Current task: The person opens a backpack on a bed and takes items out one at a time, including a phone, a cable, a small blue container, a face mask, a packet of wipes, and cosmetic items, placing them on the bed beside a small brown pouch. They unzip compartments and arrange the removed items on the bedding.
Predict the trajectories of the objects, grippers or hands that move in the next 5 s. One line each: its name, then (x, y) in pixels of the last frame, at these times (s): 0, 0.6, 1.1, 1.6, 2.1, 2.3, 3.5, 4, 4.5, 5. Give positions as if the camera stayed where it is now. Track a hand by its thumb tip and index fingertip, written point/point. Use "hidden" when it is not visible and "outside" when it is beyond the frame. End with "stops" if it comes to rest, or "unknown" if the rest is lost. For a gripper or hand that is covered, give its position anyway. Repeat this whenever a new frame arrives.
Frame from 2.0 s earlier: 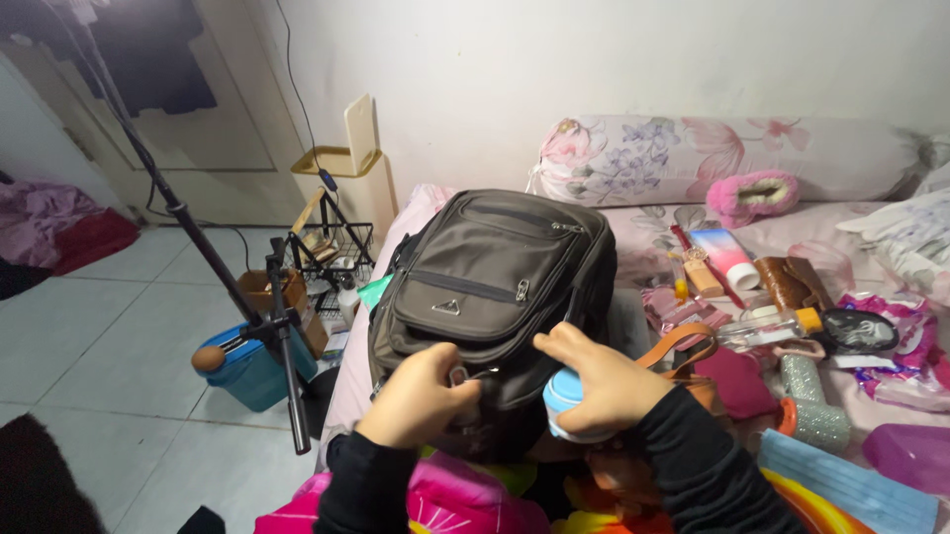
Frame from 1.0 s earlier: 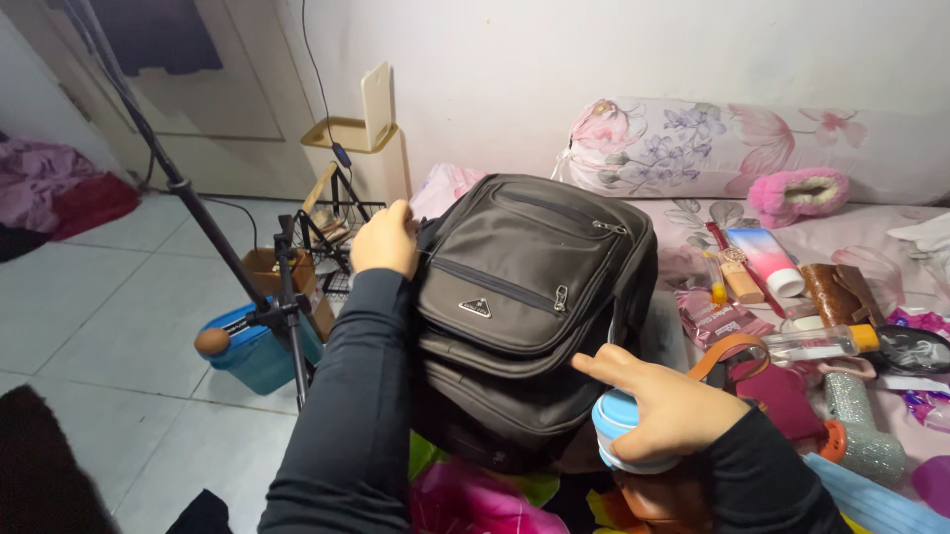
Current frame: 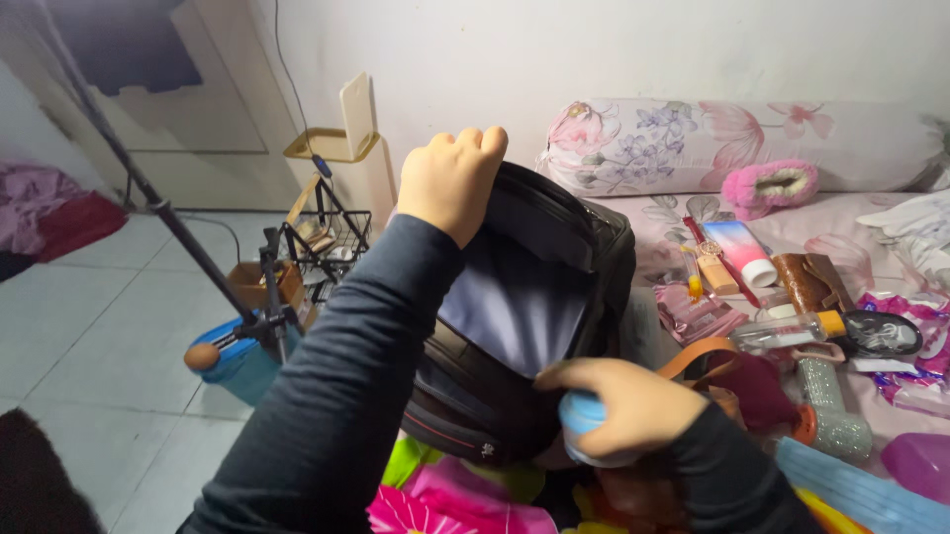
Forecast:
dark olive backpack: (520, 311) (517, 323) (503, 309) (487, 305) (502, 295) (511, 289) (498, 289) (507, 283) stops
small light blue container: (588, 424) (513, 287) hidden hidden hidden hidden hidden hidden hidden hidden
black oval earphone case: (879, 335) (879, 335) (879, 335) (879, 335) (879, 335) (879, 335) (879, 335) (875, 334) (870, 332) (892, 320)
left hand: (479, 163)/(486, 152) (480, 166)/(487, 153) (432, 249)/(408, 243) (426, 257)/(426, 234) (452, 267)/(453, 253) (464, 290)/(470, 272) (457, 332)/(463, 305) (530, 393)/(522, 323) (882, 404)/(875, 361) (885, 378)/(881, 353)
right hand: (578, 442)/(542, 386) (515, 282)/(500, 243) (502, 266)/(491, 239) (485, 261)/(494, 232) (509, 223)/(516, 214) (532, 220)/(541, 212) unknown

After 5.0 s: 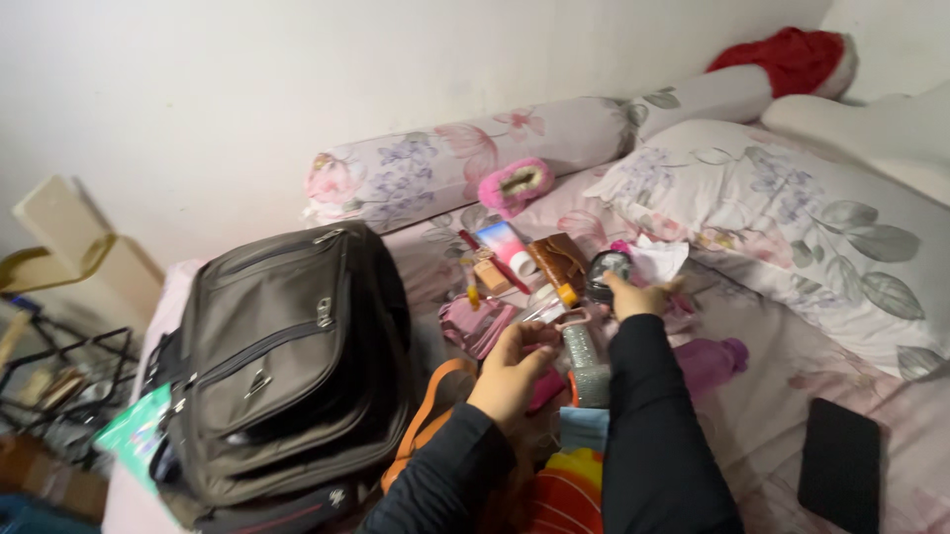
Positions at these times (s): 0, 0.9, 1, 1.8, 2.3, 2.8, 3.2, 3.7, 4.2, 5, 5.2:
dark olive backpack: (282, 374) (263, 390) (265, 392) (231, 400) (205, 412) (164, 415) (164, 415) (164, 415) (164, 415) (197, 409) (210, 398)
black oval earphone case: (609, 273) (327, 406) (322, 395) (206, 392) (199, 402) (191, 449) (143, 511) (151, 481) (192, 476) hidden hidden
left hand: (550, 348)/(550, 325) (140, 446)/(139, 402) (104, 412)/(112, 367) (56, 397)/(92, 343) (60, 428)/(74, 375) (113, 482)/(114, 446) outside/(109, 479) (96, 486)/(157, 459) (126, 521)/(144, 467) outside/(61, 431) outside/(73, 434)
right hand: (603, 265)/(684, 261) (331, 407)/(312, 381) (322, 406)/(309, 377) (210, 394)/(195, 384) (213, 426)/(189, 363) (215, 473)/(197, 437) outside/(132, 496) (185, 532)/(159, 491) (199, 516)/(192, 443) (181, 418)/(205, 365) (188, 418)/(195, 391)

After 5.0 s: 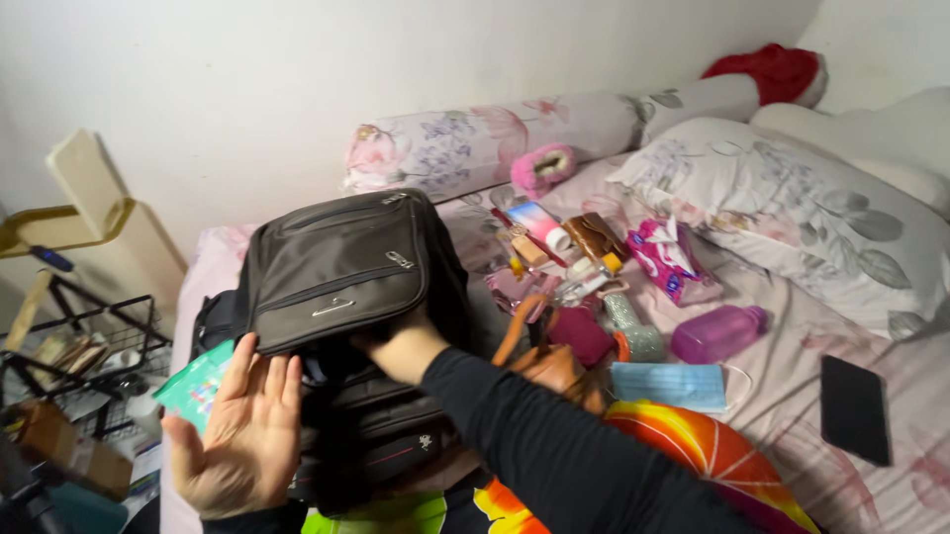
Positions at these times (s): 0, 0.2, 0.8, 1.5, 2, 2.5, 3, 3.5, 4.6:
dark olive backpack: (349, 334) (349, 327) (357, 334) (357, 334) (357, 334) (357, 334) (357, 334) (357, 334) (377, 322)
small brown leather handbag: (552, 378) (552, 378) (552, 378) (568, 429) (558, 421) (564, 405) (619, 396) (551, 408) (551, 408)
maroon eye mask with black strap: (580, 334) (580, 334) (580, 334) (580, 334) (580, 334) (580, 334) (580, 334) (583, 328) (614, 273)
left hand: (162, 417)/(256, 338) (177, 415)/(263, 343) (416, 430)/(415, 429) (569, 504)/(501, 409) (538, 493)/(486, 409) (547, 469)/(494, 411) (590, 457)/(519, 384) (525, 433)/(510, 393) (375, 420)/(370, 380)
right hand: (348, 336)/(364, 290) (344, 341)/(341, 319) (587, 293)/(586, 303) (594, 395)/(568, 386) (620, 481)/(566, 373) (605, 438)/(604, 388) (645, 483)/(622, 417) (584, 337)/(606, 325) (631, 293)/(650, 252)

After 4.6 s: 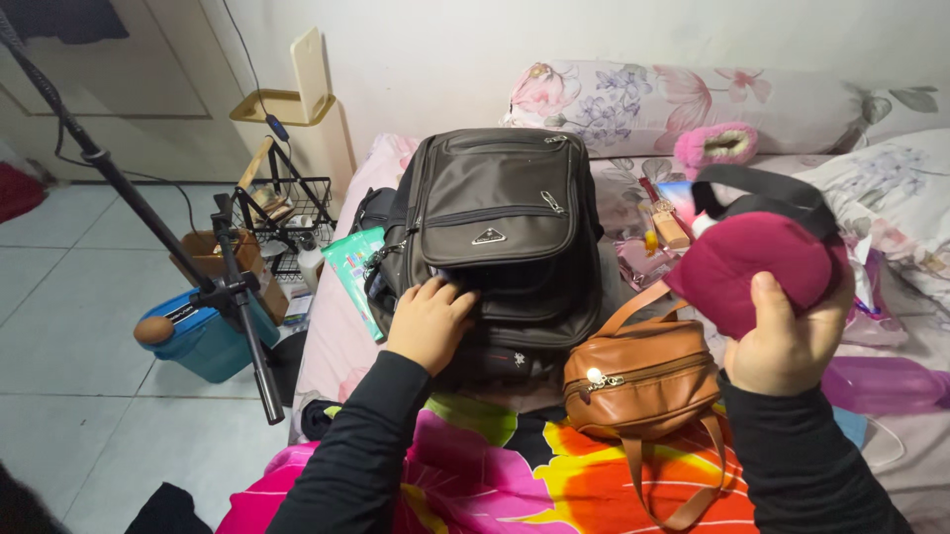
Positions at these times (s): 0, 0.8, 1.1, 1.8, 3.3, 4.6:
maroon eye mask with black strap: (754, 260) (599, 329) (537, 404) hidden hidden hidden
blue surgical face mask: (851, 427) (851, 427) (851, 427) (851, 427) (851, 427) (660, 314)
left hand: (469, 326)/(475, 291) (444, 157)/(445, 144) (432, 169)/(429, 163) (422, 177)/(422, 160) (480, 322)/(478, 293) (669, 292)/(664, 287)
right hand: (767, 282)/(808, 245) (611, 352)/(634, 330) (565, 396)/(532, 363) (535, 209)/(535, 209) (756, 280)/(746, 273) (704, 313)/(703, 254)

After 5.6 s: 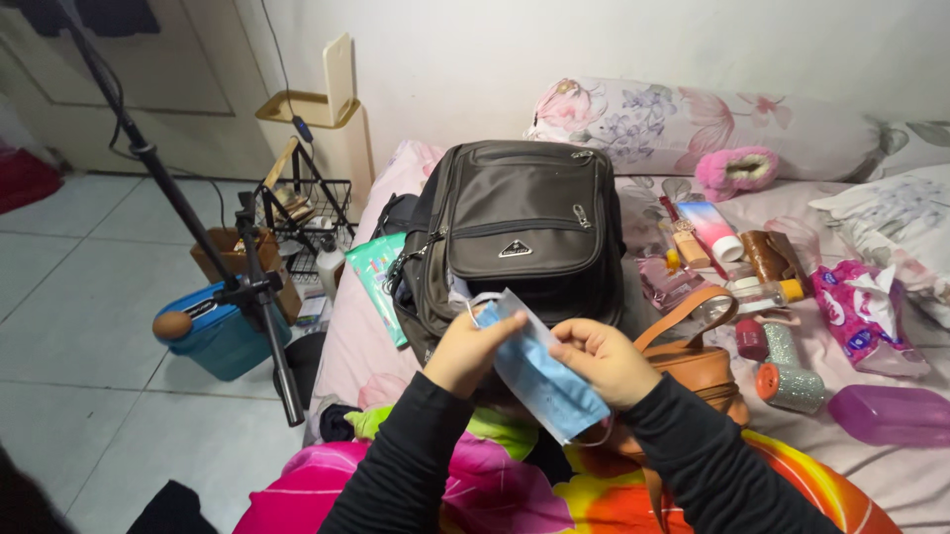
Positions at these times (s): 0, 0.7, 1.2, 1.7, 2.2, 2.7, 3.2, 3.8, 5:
blue surgical face mask: (540, 368) (547, 320) (695, 254) (494, 265) (487, 251) (553, 280) hidden hidden hidden
clear bottle with yellow cap: (763, 297) (763, 297) (763, 297) (763, 297) (763, 297) (763, 297) (763, 297) (763, 297) (752, 324)
left hand: (524, 311)/(524, 311) (490, 302)/(524, 308) (492, 273)/(499, 256) (513, 148)/(523, 131) (499, 156)/(507, 143) (510, 158)/(516, 151) (473, 283)/(476, 263) (542, 365)/(542, 351) (703, 468)/(700, 416)
right hand: (557, 351)/(547, 348) (557, 381)/(569, 306) (686, 284)/(687, 233) (511, 259)/(483, 228) (504, 232)/(508, 228) (491, 299)/(501, 244) (478, 312)/(488, 264) (802, 292)/(804, 275) (754, 337)/(795, 306)

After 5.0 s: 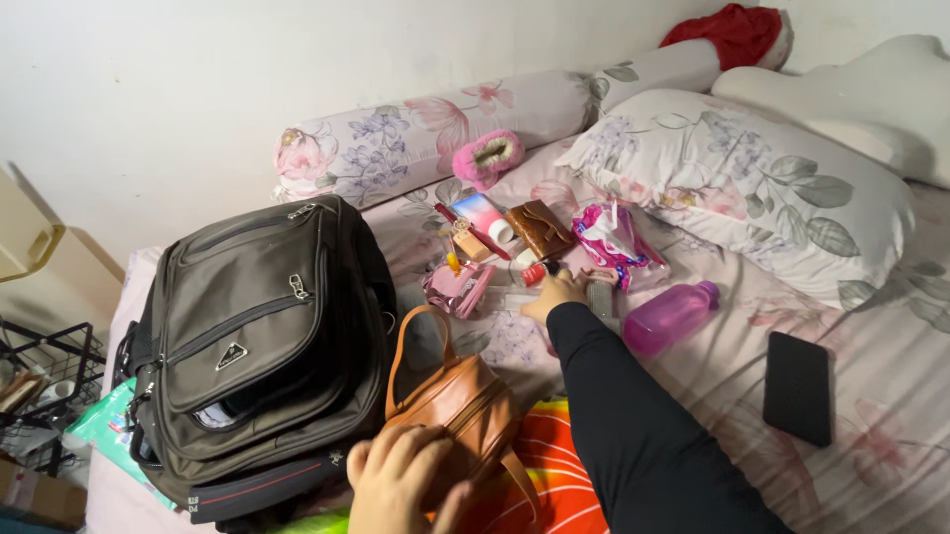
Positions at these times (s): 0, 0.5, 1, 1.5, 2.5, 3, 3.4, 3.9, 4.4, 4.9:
dark olive backpack: (260, 356) (260, 356) (260, 356) (260, 356) (260, 356) (260, 356) (271, 337) (273, 334) (279, 325) (281, 331)
pink Jolly tissue pack: (617, 243) (614, 234) (612, 234) (470, 216) (423, 286) (408, 290) (496, 246) (507, 236) (525, 230) (523, 232)
left hand: (467, 487)/(448, 438) (534, 344)/(517, 313) (534, 339)/(516, 323) (473, 268)/(430, 251) (389, 290)/(418, 266) (335, 384)/(357, 312) (227, 378)/(219, 355) (282, 438)/(270, 382) (168, 260)/(173, 245) (257, 406)/(241, 367)
right hand: (516, 313)/(539, 270) (576, 233)/(615, 210) (631, 235)/(642, 229) (476, 255)/(489, 251) (423, 332)/(418, 288) (414, 361)/(428, 317) (491, 273)/(485, 255) (492, 265)/(488, 243) (505, 259)/(511, 238) (503, 258)/(511, 243)

